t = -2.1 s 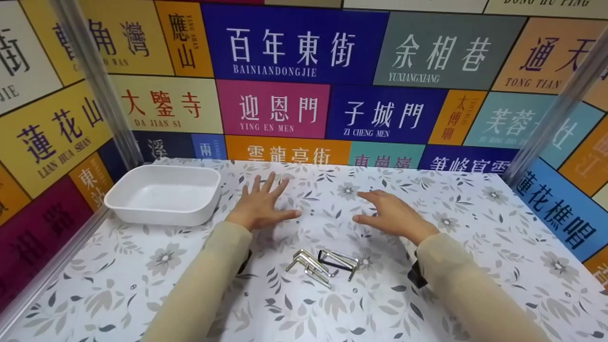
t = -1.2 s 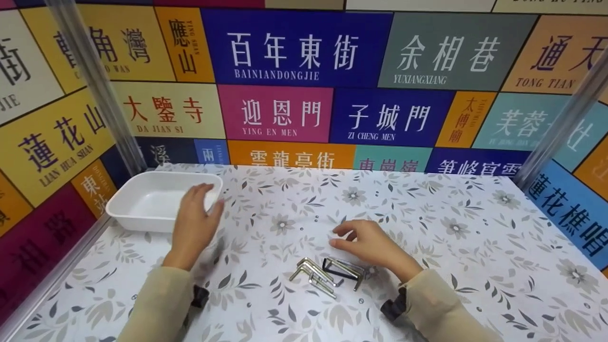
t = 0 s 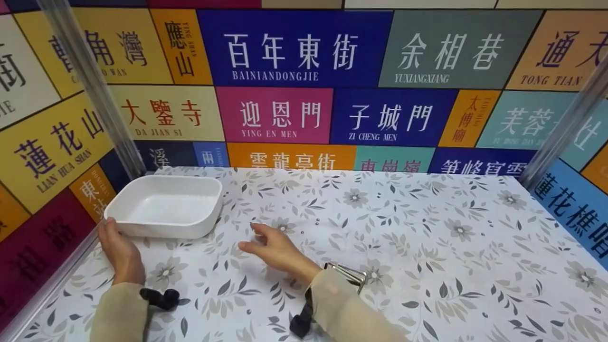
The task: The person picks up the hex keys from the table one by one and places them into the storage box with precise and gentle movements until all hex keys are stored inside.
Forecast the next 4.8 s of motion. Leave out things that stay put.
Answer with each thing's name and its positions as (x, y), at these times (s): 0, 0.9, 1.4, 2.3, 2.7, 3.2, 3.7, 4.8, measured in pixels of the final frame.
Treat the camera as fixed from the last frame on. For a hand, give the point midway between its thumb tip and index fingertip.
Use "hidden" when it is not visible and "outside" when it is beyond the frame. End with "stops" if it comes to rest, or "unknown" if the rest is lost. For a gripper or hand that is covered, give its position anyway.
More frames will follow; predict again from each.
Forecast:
white plastic storage box: (165, 205) (168, 206) (175, 206) (192, 205) (207, 204) (223, 202) (235, 201) (273, 200)
left hand: (117, 211) (115, 209) (129, 210) (146, 211) (161, 209) (175, 201) (187, 201) (227, 197)
right hand: (252, 229) (226, 219) (232, 214) (242, 214) (254, 209) (272, 199) (289, 197) (324, 201)

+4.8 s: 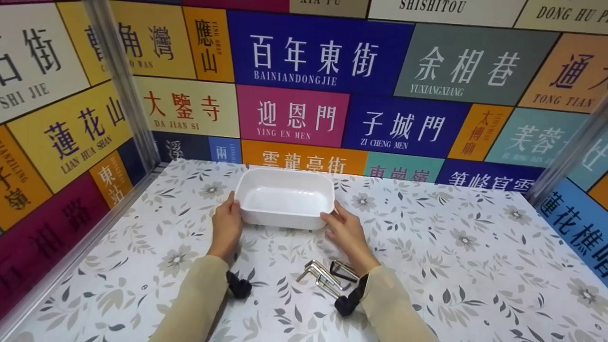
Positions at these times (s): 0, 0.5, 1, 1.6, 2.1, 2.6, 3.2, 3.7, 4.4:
white plastic storage box: (285, 198) (303, 199) (320, 200) (332, 201) stops
left hand: (240, 191) (259, 192) (277, 193) (289, 194) (294, 195) (294, 195) (291, 192) (291, 187) (298, 189)
right hand: (334, 202) (354, 203) (372, 204) (384, 204) (391, 204) stops

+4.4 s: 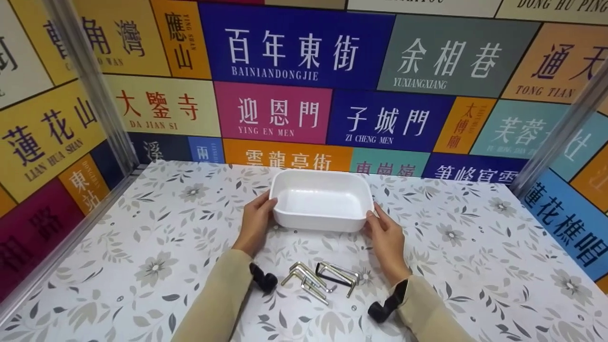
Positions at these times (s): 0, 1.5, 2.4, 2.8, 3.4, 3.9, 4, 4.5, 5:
right hand: (377, 202) (380, 203) (362, 237) (352, 251) (347, 262) stops

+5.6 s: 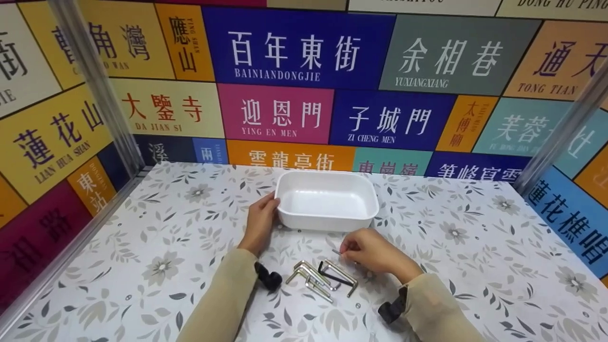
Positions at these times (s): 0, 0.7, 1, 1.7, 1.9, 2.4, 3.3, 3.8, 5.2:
small silver hex key: (344, 256) (345, 218) (339, 196) (338, 197) (339, 199) (342, 210) stops
right hand: (349, 251) (347, 213) (340, 192) (340, 191) (341, 194) (343, 202) (345, 207) (346, 202) (338, 189)

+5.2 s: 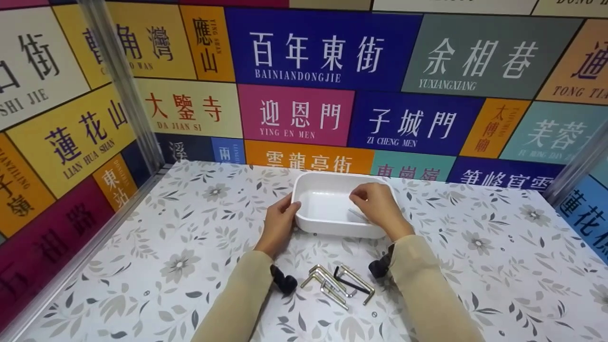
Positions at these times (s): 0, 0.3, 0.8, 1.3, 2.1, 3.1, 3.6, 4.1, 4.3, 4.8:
long brass-tinted hex key: (358, 279) (358, 279) (358, 279) (358, 279) (359, 280) (366, 277) (367, 276) (368, 275) (367, 275) (366, 268)
right hand: (357, 193) (355, 191) (364, 227) (366, 259) (361, 269) (372, 270) (372, 269) (371, 268) (371, 268) (367, 260)

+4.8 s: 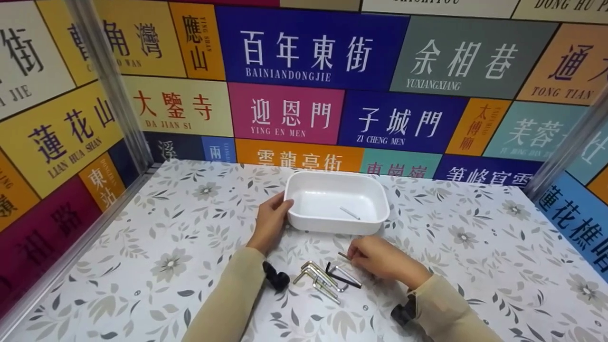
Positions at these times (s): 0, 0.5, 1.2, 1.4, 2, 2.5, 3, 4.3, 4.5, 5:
long brass-tinted hex key: (356, 263) (356, 260) (355, 235) (354, 223) (352, 205) (351, 191) (352, 185) (352, 204) stops
right hand: (358, 256) (356, 255) (355, 229) (356, 219) (355, 201) (352, 186) (352, 180) (353, 198) (353, 200) (352, 194)

